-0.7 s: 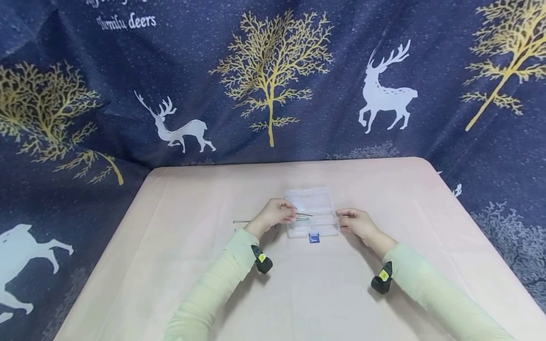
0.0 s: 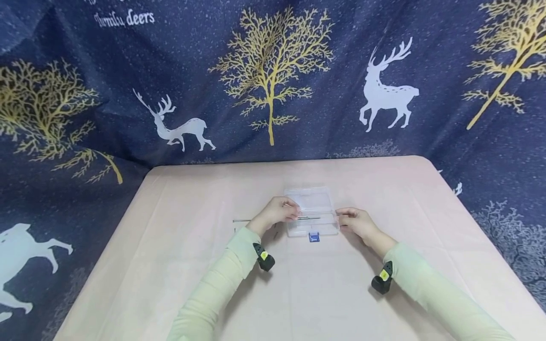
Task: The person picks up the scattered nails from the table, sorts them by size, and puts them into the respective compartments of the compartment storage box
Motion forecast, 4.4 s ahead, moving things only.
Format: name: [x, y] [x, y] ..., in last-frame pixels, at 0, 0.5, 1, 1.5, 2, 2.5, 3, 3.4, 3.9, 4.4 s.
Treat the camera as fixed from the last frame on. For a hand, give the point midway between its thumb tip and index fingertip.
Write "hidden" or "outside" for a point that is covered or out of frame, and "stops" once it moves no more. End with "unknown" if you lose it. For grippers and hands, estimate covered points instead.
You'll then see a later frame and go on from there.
left hand: [298, 211] [291, 207] [274, 214] [260, 225] [251, 235] [248, 236] [248, 238] [247, 234] [247, 228] [250, 223]

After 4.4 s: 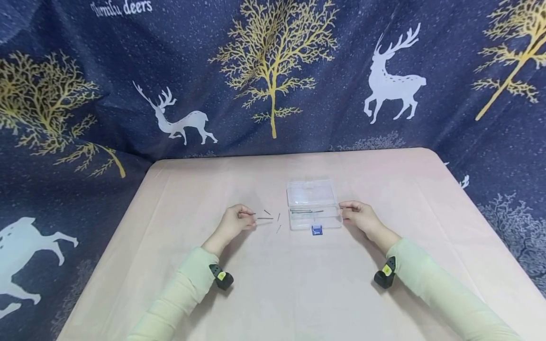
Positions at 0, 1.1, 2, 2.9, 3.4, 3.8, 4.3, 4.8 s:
long metal nail: [264, 219] [289, 205] [302, 204] [306, 205] [303, 210] hidden hidden hidden
left hand: [253, 217] [277, 204] [290, 200] [298, 201] [294, 200] [287, 198] [271, 194] [256, 198]

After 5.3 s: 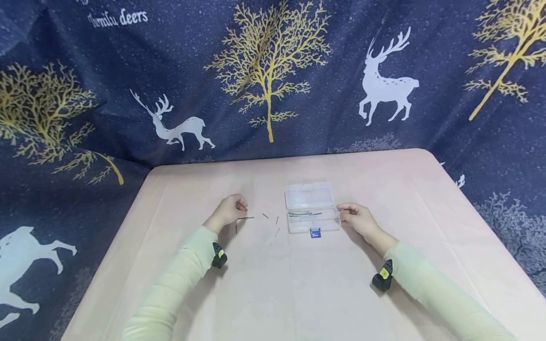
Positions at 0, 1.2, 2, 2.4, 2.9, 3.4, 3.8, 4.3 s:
long metal nail: [245, 218] [246, 219] [242, 217] [245, 217] [249, 215] [262, 214] [272, 211] [283, 209]
left hand: [244, 211] [235, 221] [232, 216] [234, 215] [238, 214] [250, 212] [261, 209] [271, 207]

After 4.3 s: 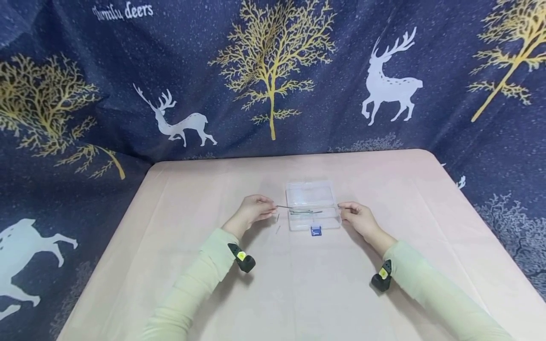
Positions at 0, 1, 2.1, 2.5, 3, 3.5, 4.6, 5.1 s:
long metal nail: [285, 207] [304, 205] [304, 210] hidden hidden hidden hidden hidden
left hand: [273, 205] [293, 199] [297, 201] [287, 201] [272, 204] [248, 212] [234, 225] [232, 223]

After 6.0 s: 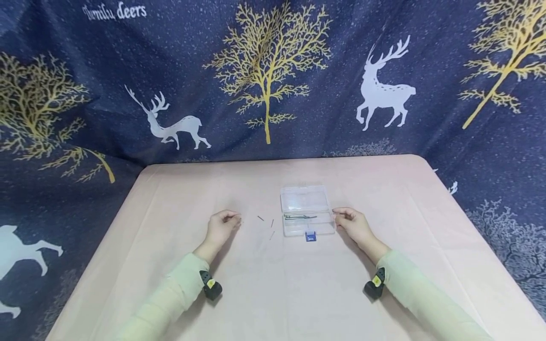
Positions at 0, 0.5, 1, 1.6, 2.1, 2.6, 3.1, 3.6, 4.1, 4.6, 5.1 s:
short metal nail: [238, 216] [255, 210] [273, 211] [289, 220] [292, 226] hidden hidden hidden hidden hidden hidden
left hand: [238, 218] [253, 211] [269, 209] [285, 220] [287, 222] [278, 219] [272, 228] stops

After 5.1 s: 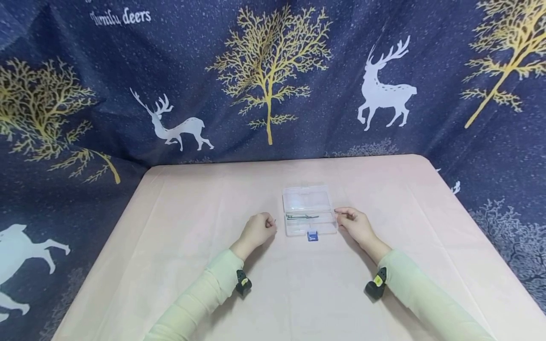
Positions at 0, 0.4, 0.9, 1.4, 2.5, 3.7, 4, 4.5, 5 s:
short metal nail: [275, 225] [278, 222] [283, 219] [292, 222] hidden hidden hidden hidden hidden
left hand: [273, 229] [275, 225] [281, 222] [290, 220] [268, 213] [260, 218] [258, 219] stops

